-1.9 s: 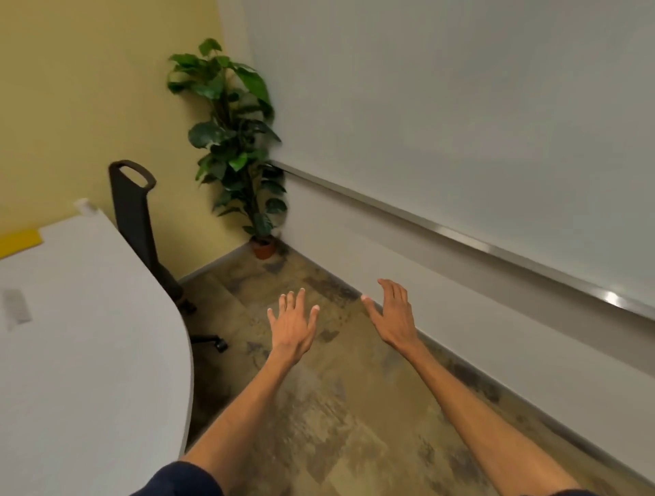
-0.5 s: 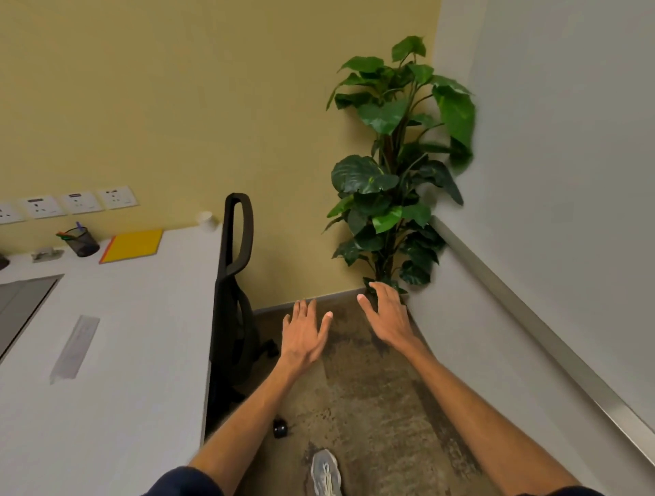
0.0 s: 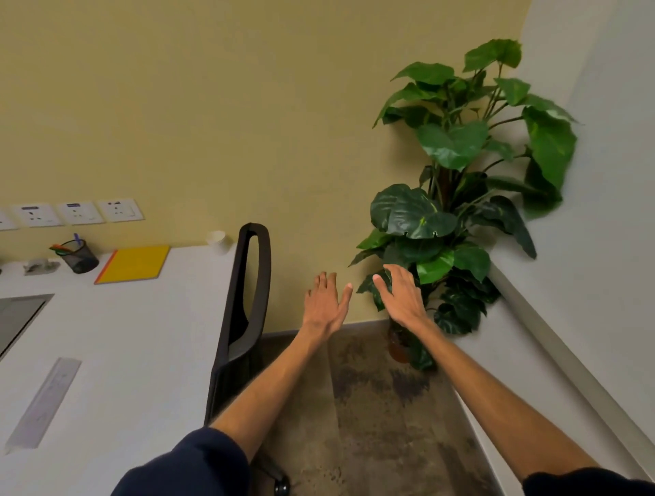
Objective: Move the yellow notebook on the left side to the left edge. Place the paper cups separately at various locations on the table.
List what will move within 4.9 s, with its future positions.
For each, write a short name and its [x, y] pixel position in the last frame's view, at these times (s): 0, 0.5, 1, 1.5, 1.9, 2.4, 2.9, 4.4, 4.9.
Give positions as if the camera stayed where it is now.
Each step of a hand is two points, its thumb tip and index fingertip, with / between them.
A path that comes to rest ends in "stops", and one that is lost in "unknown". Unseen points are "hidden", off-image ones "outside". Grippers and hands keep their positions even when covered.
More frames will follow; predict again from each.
white paper cup: [218, 240] [218, 240] [218, 240] [218, 240] [217, 240] [213, 246] [163, 225] [118, 333] [103, 440]
white paper cup: [218, 242] [218, 242] [218, 242] [218, 242] [218, 243] [214, 250] [164, 231] [112, 351] [98, 466]
white paper cup: [219, 244] [219, 244] [219, 244] [219, 244] [220, 246] [214, 252] [164, 235] [113, 358] [103, 473]
left hand: [349, 284]/[332, 273] [307, 213]/[291, 208] [256, 193]/[239, 191] [215, 211]/[193, 214] [224, 235]/[199, 235] [220, 238]/[203, 240] [182, 210]/[159, 212] [148, 306]/[103, 322] [143, 400]/[79, 456]
right hand: [377, 276]/[386, 267] [331, 225]/[334, 221] [284, 203]/[285, 201] [238, 213]/[238, 205] [226, 238]/[221, 225] [217, 242]/[208, 235] [177, 217]/[159, 217] [126, 318]/[105, 334] [108, 414]/[78, 449]

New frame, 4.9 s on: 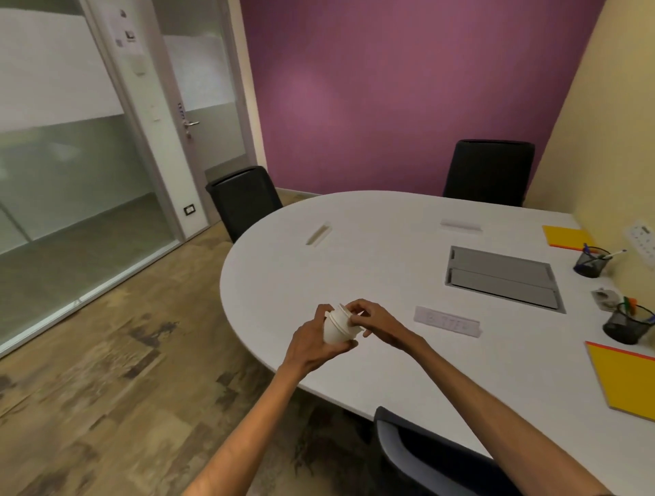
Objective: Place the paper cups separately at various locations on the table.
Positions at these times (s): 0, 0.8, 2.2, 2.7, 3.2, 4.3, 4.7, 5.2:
white paper cup: [343, 323] [318, 270] [391, 300] stops
white paper cup: [339, 326] [303, 286] [337, 287] [340, 280] [311, 269] [215, 243] [208, 235] [242, 220]
white paper cup: [335, 329] [299, 288] [334, 286] [336, 280] [306, 268] [194, 262] [179, 256] [208, 228]
left hand: [356, 342]/[334, 311] [313, 290]/[302, 278] [339, 292]/[339, 277] [342, 285]/[341, 271] [317, 276]/[312, 261] [200, 265]/[195, 252] [184, 257]/[178, 249] [212, 232]/[209, 222]
right hand: [349, 320]/[344, 313] [319, 262]/[327, 262] [378, 301]/[400, 293] [347, 274]/[360, 273] [306, 268]/[313, 266] [216, 237]/[221, 232] [199, 235]/[210, 223] [233, 217]/[247, 211]

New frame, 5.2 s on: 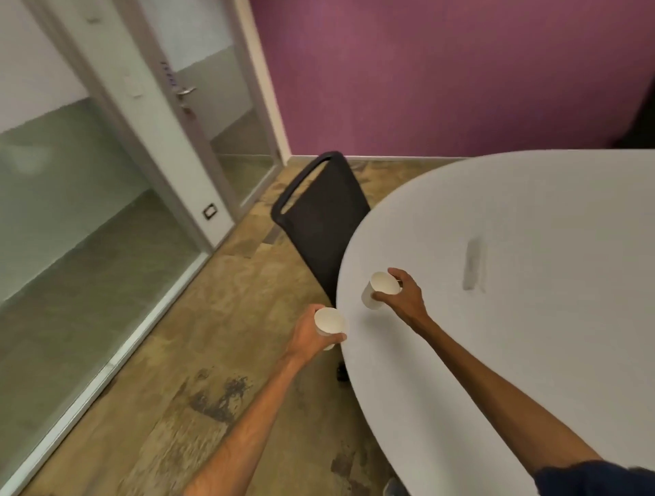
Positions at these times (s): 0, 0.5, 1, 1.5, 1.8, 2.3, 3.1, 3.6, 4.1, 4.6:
white paper cup: [381, 289] [471, 296] [479, 304] [476, 305] [478, 306] [478, 306] [478, 306] hidden hidden hidden
white paper cup: [329, 324] [398, 294] [394, 275] [386, 282] [391, 280] [377, 282] [239, 277] [192, 270] [181, 212] [219, 173]
left hand: [347, 340]/[327, 312] [410, 311]/[397, 281] [402, 291]/[395, 265] [392, 298]/[389, 272] [399, 299]/[395, 269] [390, 295]/[380, 272] [247, 290]/[235, 272] [204, 279]/[189, 268] [192, 219]/[178, 211] [222, 181]/[217, 171]
right hand: [372, 295]/[388, 272] [453, 299]/[483, 288] [459, 302]/[494, 299] [451, 302]/[503, 303] [435, 282]/[465, 278] [374, 278]/[382, 269] [240, 287]/[238, 268] [196, 277]/[193, 263] [175, 212]/[178, 203] [220, 172]/[221, 166]

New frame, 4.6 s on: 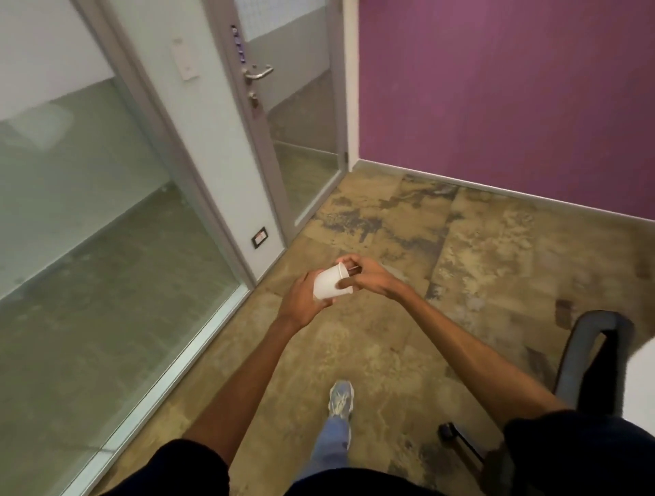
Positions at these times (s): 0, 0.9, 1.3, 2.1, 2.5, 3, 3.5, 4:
white paper cup: [333, 282] [462, 181] [551, 149] outside outside outside outside outside
left hand: [338, 301]/[327, 272] [449, 195]/[455, 178] [534, 159]/[548, 144] outside outside outside outside outside
right hand: [338, 287]/[337, 266] [467, 184]/[475, 175] [554, 154]/[565, 145] outside outside outside outside outside

